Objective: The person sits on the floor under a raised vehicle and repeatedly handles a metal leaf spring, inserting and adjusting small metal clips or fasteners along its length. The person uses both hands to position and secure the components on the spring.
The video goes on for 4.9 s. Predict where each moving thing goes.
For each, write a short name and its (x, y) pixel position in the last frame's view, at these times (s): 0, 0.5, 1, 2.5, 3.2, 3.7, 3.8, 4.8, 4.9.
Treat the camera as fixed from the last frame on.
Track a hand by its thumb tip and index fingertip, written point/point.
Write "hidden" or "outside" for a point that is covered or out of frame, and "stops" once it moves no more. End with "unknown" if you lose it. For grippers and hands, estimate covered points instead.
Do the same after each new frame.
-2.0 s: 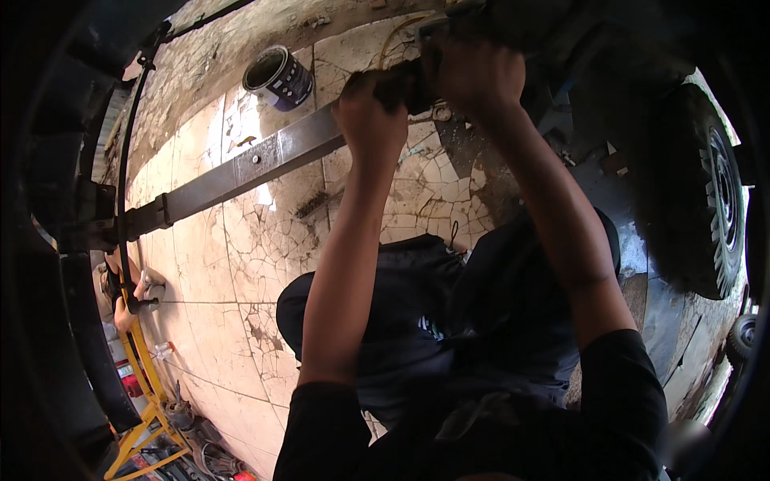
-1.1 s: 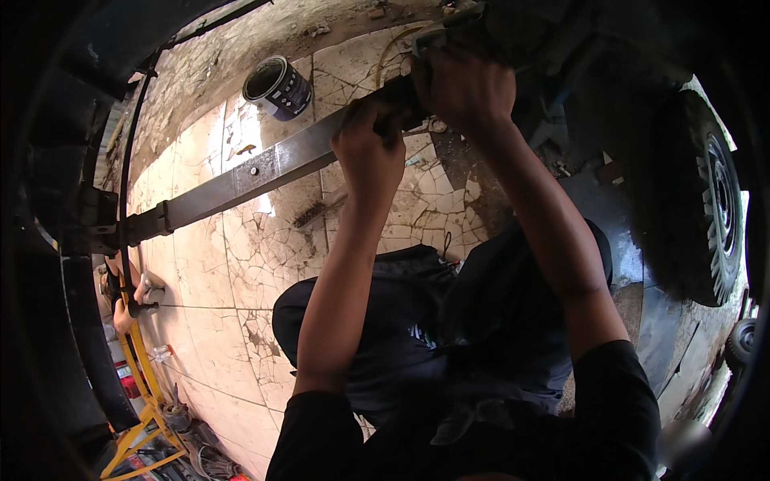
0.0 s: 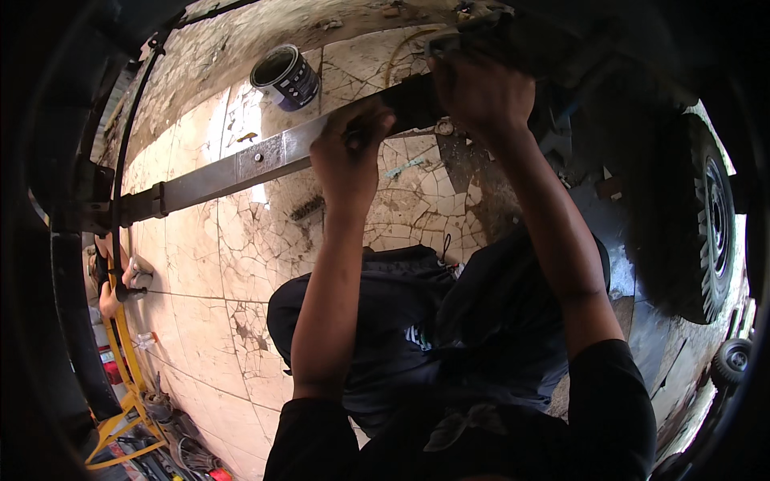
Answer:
small dark piece of sandpaper: (359, 130) (344, 133) (400, 123) (403, 101) (405, 107) (401, 122) (399, 127) (389, 119) (399, 141)
left hand: (389, 118)/(375, 102) (376, 126)/(367, 114) (410, 111)/(406, 103) (409, 106)/(404, 90) (413, 102)/(406, 93) (408, 113)/(401, 106) (407, 118)/(399, 111) (397, 114)/(390, 107) (413, 131)/(402, 126)

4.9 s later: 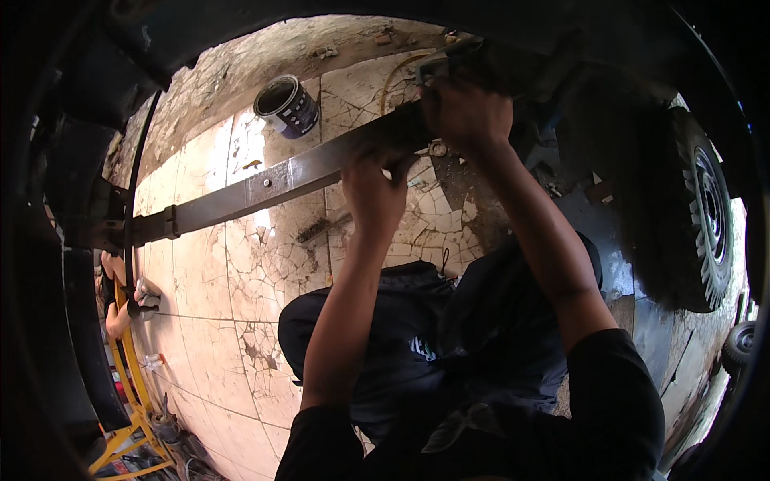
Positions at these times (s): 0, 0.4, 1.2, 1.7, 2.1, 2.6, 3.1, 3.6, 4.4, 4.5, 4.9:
small dark piece of sandpaper: (392, 164) (331, 156) (328, 159) (333, 157) (336, 167) (349, 162) (383, 146) (377, 149) (388, 148) (386, 157) (388, 158)
left hand: (404, 154)/(394, 150) (352, 140)/(343, 133) (352, 147)/(344, 137) (342, 139)/(340, 131) (337, 156)/(340, 138) (366, 148)/(363, 138) (399, 132)/(390, 120) (388, 137)/(384, 124) (389, 140)/(391, 126) (387, 148)/(390, 130) (395, 153)/(397, 139)

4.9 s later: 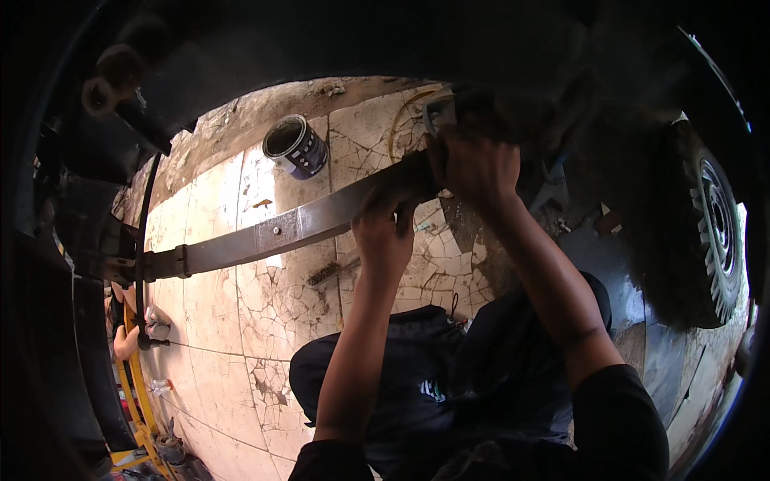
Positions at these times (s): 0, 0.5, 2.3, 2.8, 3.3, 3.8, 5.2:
small dark piece of sandpaper: (398, 208) (401, 186) (393, 187) (392, 194) (372, 205) (402, 272) (436, 248)
left hand: (405, 203)/(407, 189) (402, 182)/(399, 171) (401, 184)/(390, 183) (398, 182)/(387, 185) (387, 185)/(377, 183) (397, 262)/(395, 253) (422, 247)/(419, 238)
right hand: (433, 138)/(448, 138) (428, 137)/(447, 137) (431, 140)/(448, 140) (431, 137)/(448, 136) (429, 143)/(442, 136) (431, 276)/(425, 246) (445, 237)/(438, 238)

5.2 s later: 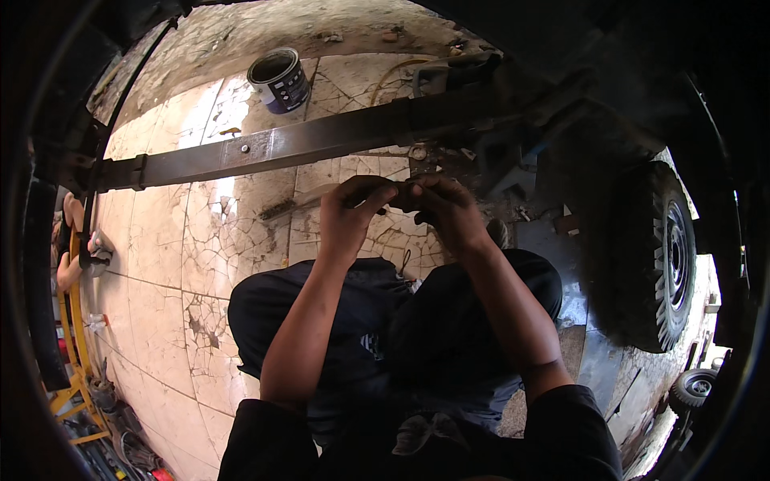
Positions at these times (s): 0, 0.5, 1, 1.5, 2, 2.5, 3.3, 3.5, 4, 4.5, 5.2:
small dark piece of sandpaper: (403, 196) (400, 196) (419, 174) (415, 117) hidden hidden (402, 107) (377, 90) (400, 108) (404, 97) (395, 108)
left hand: (390, 192)/(388, 183) (392, 193)/(394, 185) (405, 189)/(396, 157) (371, 148)/(357, 126) (383, 122)/(403, 101) (385, 116)/(409, 105) (397, 120)/(404, 102) (379, 101)/(384, 88) (394, 113)/(412, 107) (392, 111)/(406, 107) (387, 112)/(401, 104)
right hand: (414, 186)/(406, 187) (407, 193)/(401, 189) (428, 175)/(427, 166) (423, 109)/(417, 104) (439, 90)/(438, 81) (439, 89)/(440, 81) stops

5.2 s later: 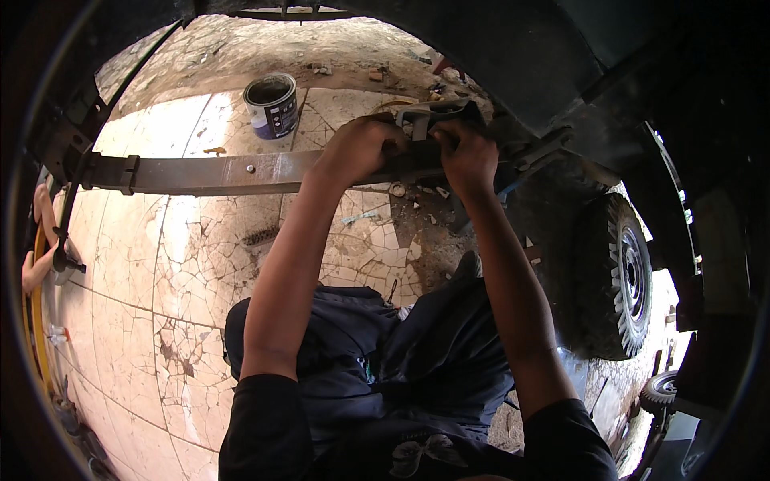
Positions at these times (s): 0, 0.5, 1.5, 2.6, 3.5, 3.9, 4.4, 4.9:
left hand: (386, 150)/(398, 143) (393, 156)/(405, 145) (383, 190)/(367, 153) (376, 178)/(373, 141) stops
right hand: (439, 134)/(439, 128) (440, 132)/(441, 126) (406, 141)/(404, 133) stops

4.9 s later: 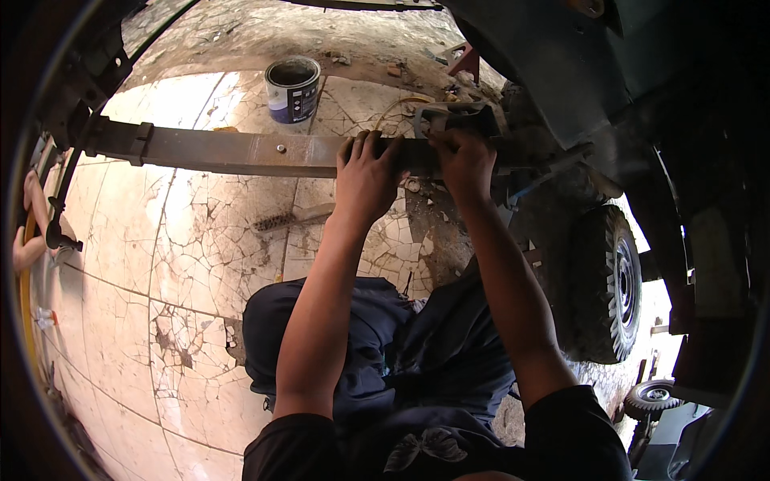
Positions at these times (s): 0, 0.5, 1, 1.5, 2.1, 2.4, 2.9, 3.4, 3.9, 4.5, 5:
small dark piece of sandpaper: hidden hidden hidden hidden hidden hidden hidden hidden hidden (426, 161) (430, 208)
left hand: (402, 170)/(402, 134) (406, 171)/(404, 134) (403, 170)/(400, 135) (405, 171)/(402, 134) (405, 173)/(408, 135) (405, 174)/(408, 137) (402, 172)/(405, 136) (401, 172)/(407, 138) (401, 172)/(407, 140) (417, 171)/(410, 138) (423, 202)/(417, 190)
right hand: (436, 133)/(439, 132) (437, 131)/(440, 129) (434, 133)/(440, 132) (434, 135)/(442, 134) (435, 137)/(442, 136) (433, 130)/(436, 129) (434, 135)/(438, 133) (437, 138)/(439, 135) (435, 137)/(438, 134) (441, 158)/(444, 151) (436, 201)/(434, 190)

